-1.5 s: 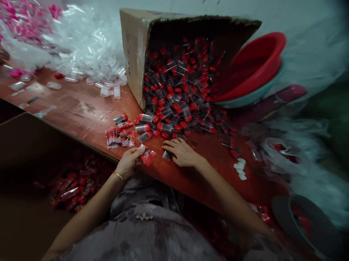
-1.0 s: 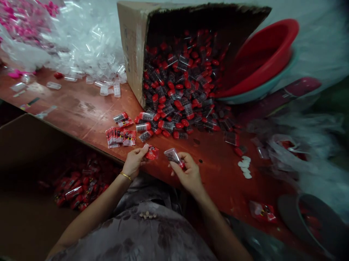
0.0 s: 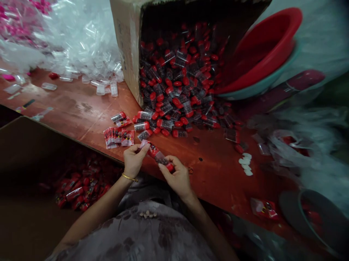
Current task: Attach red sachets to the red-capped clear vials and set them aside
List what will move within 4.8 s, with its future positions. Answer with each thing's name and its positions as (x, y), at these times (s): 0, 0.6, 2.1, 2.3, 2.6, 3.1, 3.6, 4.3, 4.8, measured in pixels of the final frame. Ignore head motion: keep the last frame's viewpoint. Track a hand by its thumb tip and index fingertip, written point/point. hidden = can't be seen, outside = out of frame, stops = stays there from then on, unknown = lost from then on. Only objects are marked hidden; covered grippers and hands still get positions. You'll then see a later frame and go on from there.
red-capped clear vial: (164, 161) (161, 160) (83, 170) hidden hidden hidden hidden hidden hidden
red printed sachet: (151, 149) (146, 148) (83, 169) hidden hidden hidden hidden hidden hidden
red-capped clear vial: hidden hidden (177, 133) (168, 143) (166, 146) (169, 143) (169, 143) (169, 145) (166, 162)
red printed sachet: hidden hidden hidden (129, 138) (129, 138) (129, 136) (149, 148) (148, 145) (153, 147)
left hand: (149, 145)/(149, 148) (156, 149)/(149, 146) (93, 177)/(91, 175) unknown
right hand: (161, 164)/(162, 161) (158, 162)/(160, 161) (172, 137)/(175, 131) (167, 147)/(166, 138) (163, 151)/(165, 140) (159, 150)/(158, 142) (154, 151)/(153, 159) (172, 147)/(168, 139) (172, 161)/(166, 163)

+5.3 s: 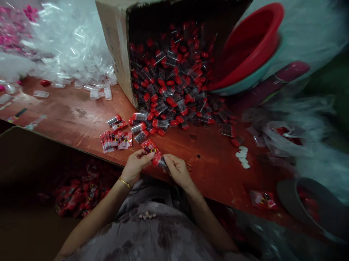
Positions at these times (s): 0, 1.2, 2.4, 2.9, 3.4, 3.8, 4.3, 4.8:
red-capped clear vial: (160, 161) (148, 154) (73, 172) hidden hidden hidden hidden hidden
red printed sachet: (151, 149) (140, 149) (73, 172) hidden hidden hidden hidden hidden
red-capped clear vial: (142, 136) (142, 136) hidden (160, 144) (169, 149) (169, 149) (166, 147) (181, 153)
red printed sachet: hidden (127, 140) (127, 140) (127, 140) (132, 139) (143, 147) (147, 151) (149, 151)
left hand: (155, 153)/(152, 153) (151, 151)/(153, 150) (74, 169)/(84, 164) (128, 143)/(129, 136) (138, 142)/(139, 137) (146, 150)/(146, 149) (152, 152)/(150, 153) (152, 149)/(151, 152)
right hand: (165, 157)/(160, 164) (155, 160)/(155, 156) (134, 139)/(133, 131) (160, 153)/(157, 144) (144, 147)/(140, 144) (150, 148)/(150, 157) (161, 151)/(164, 149) (179, 157)/(181, 149)

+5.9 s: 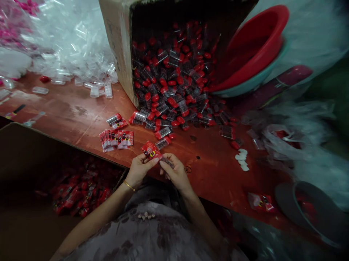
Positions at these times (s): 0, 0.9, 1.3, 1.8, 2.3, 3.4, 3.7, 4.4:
red-capped clear vial: (164, 160) (154, 154) (153, 151) (141, 154) (59, 172) hidden hidden hidden
red printed sachet: (151, 151) (148, 146) (147, 147) (138, 151) (59, 175) hidden hidden hidden
red-capped clear vial: (163, 143) (163, 143) (163, 143) (163, 143) (167, 139) (170, 145) stops
red printed sachet: hidden hidden hidden (127, 139) (127, 139) (143, 143) (147, 143) (150, 151)
left hand: (160, 159)/(157, 155) (157, 152)/(157, 154) (153, 154)/(156, 160) (147, 153)/(152, 153) (73, 168)/(66, 166) (146, 146)/(148, 140) (148, 147)/(146, 139) (152, 148)/(150, 148)
right hand: (161, 161)/(161, 161) (158, 160)/(156, 160) (158, 156)/(156, 158) (147, 161)/(149, 162) (163, 149)/(160, 145) (150, 145)/(150, 143) (152, 146)/(149, 147) (157, 149)/(153, 152)

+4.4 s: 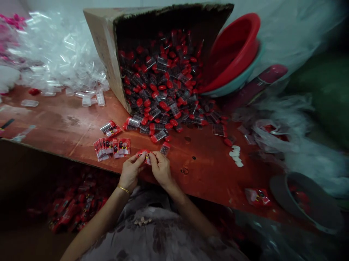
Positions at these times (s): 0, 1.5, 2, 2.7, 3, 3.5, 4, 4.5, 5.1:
red-capped clear vial: (165, 149) (157, 165) (149, 160) (132, 161) (52, 180) hidden hidden hidden hidden
red printed sachet: (145, 157) (141, 154) (138, 153) (129, 159) (50, 183) hidden hidden hidden hidden
red-capped clear vial: hidden hidden hidden hidden (156, 142) (167, 147) (169, 150) (169, 150) (165, 155)
red printed sachet: hidden hidden hidden hidden (125, 147) (126, 145) (143, 146) (147, 153) (144, 153)
left hand: (146, 154)/(145, 153) (150, 156)/(145, 153) (150, 157)/(150, 157) (138, 163)/(140, 164) (66, 178)/(51, 177) (126, 148)/(128, 146) (143, 153)/(140, 142) (149, 156)/(146, 157) (144, 151)/(142, 154)
right hand: (152, 154)/(148, 157) (161, 165)/(161, 164) (153, 164)/(154, 164) (140, 165)/(144, 161) (151, 150)/(151, 145) (158, 162)/(158, 159) (146, 149)/(141, 155) (149, 156)/(146, 159) (168, 158)/(165, 150)

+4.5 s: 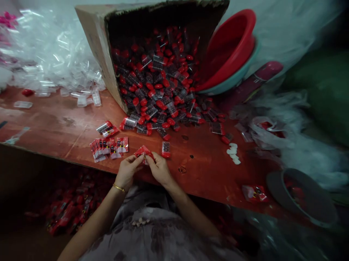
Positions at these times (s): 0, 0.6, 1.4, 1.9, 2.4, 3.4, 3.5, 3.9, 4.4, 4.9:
red-capped clear vial: (166, 149) (163, 155) (160, 162) (158, 167) (157, 171) (149, 163) (145, 161) (136, 163) hidden hidden
red printed sachet: (144, 153) (141, 153) (140, 152) (141, 154) (143, 156) (136, 156) (134, 155) (131, 159) hidden hidden
red-capped clear vial: (164, 133) (164, 133) (164, 133) (164, 133) (164, 133) (164, 133) (164, 133) (164, 133) (161, 147) (163, 146)
left hand: (146, 156)/(143, 157) (140, 151)/(140, 155) (139, 150)/(139, 153) (140, 152)/(138, 159) (143, 154)/(142, 160) (146, 156)/(148, 155) (144, 156)/(145, 154) (140, 160)/(142, 159) (91, 161)/(86, 152) (127, 145)/(128, 143)
right hand: (147, 156)/(143, 159) (165, 157)/(162, 150) (163, 168)/(161, 156) (160, 173)/(159, 161) (158, 178)/(155, 166) (150, 169)/(151, 155) (151, 168)/(152, 160) (142, 165)/(148, 164) (166, 151)/(160, 143) (149, 157)/(146, 152)

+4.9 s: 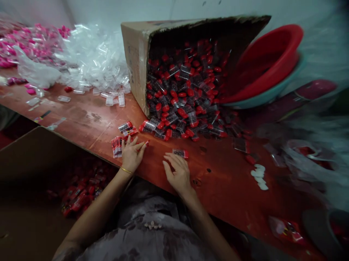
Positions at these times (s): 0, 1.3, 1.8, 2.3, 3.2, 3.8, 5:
red-capped clear vial: (181, 154) (181, 154) (181, 158) (183, 162) (176, 174) (169, 165) (170, 165)
red printed sachet: (142, 145) (162, 153) (161, 153) (159, 155) (164, 161) (159, 154) (164, 152)
left hand: (145, 146)/(146, 144) (160, 154)/(159, 154) (161, 152)/(156, 157) (158, 150)/(157, 156) (166, 159)/(165, 159) (169, 164)/(165, 160) (175, 164)/(174, 166)
right hand: (166, 162)/(163, 156) (168, 154)/(166, 161) (174, 157)/(178, 155) (185, 167)/(182, 158) (175, 176)/(170, 175) (174, 170)/(172, 170) (175, 167)/(172, 170)

